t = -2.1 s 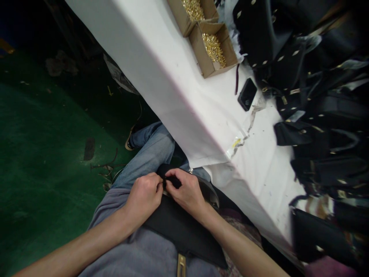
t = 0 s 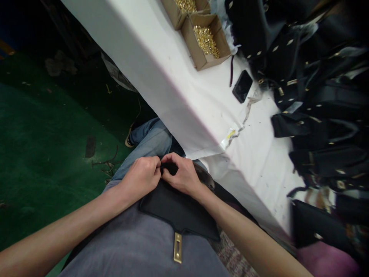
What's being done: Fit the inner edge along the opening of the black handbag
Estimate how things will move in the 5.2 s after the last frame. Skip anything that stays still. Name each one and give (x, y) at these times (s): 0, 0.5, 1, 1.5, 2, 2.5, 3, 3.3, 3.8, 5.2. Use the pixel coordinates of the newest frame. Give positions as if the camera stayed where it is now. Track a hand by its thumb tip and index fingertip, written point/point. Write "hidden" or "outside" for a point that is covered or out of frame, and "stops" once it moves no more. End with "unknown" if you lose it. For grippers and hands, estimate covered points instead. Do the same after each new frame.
black handbag with gold clasp: (179, 203) (180, 196) (182, 194) (177, 192) (177, 190) (181, 179) (181, 184) (182, 182) (184, 183) (182, 190)
left hand: (157, 168)/(160, 170) (156, 163)/(158, 169) (157, 161)/(157, 167) (154, 158)/(155, 162) (152, 163)/(148, 166) (155, 159)/(150, 161) (157, 158)/(153, 161) (157, 158)/(155, 160) (156, 161)/(154, 165) (156, 167)/(153, 169)
right hand: (167, 170)/(163, 164) (166, 167)/(164, 158) (166, 164)/(166, 154) (162, 162)/(161, 152) (159, 164)/(157, 153) (161, 164)/(159, 154) (161, 161)/(159, 153) (162, 159)/(160, 152) (163, 164)/(158, 155) (162, 170)/(157, 160)

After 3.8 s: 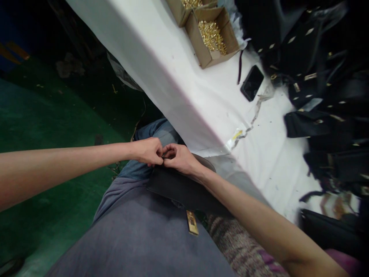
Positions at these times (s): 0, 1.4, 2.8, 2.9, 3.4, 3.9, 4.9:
left hand: (159, 162)/(156, 165) (158, 168)/(155, 170) (168, 175)/(164, 155) (169, 181)/(164, 156) (162, 168)/(167, 163) (165, 165)/(168, 163) (166, 174)/(170, 170)
right hand: (165, 164)/(161, 156) (164, 170)/(160, 160) (167, 163)/(164, 152) (168, 164)/(164, 154) (168, 163)/(165, 156) (168, 161)/(168, 153) (169, 166)/(173, 174)

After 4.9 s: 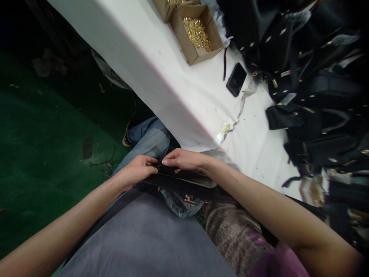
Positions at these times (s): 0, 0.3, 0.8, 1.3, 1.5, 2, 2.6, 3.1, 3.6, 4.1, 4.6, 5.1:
black handbag with gold clasp: (182, 182) (186, 181) (185, 186) (181, 173) (166, 177) (168, 173) (178, 162) (176, 163) (176, 166) (177, 161) stops
right hand: (162, 163)/(166, 170) (165, 166)/(165, 171) (161, 168)/(161, 170) (163, 140)/(162, 149) (154, 140)/(154, 148) (158, 137)/(155, 145) (165, 130)/(162, 136) (163, 132)/(162, 139) (161, 134)/(160, 140) (161, 136)/(158, 139) (162, 136)/(158, 137) (166, 140)/(161, 142)

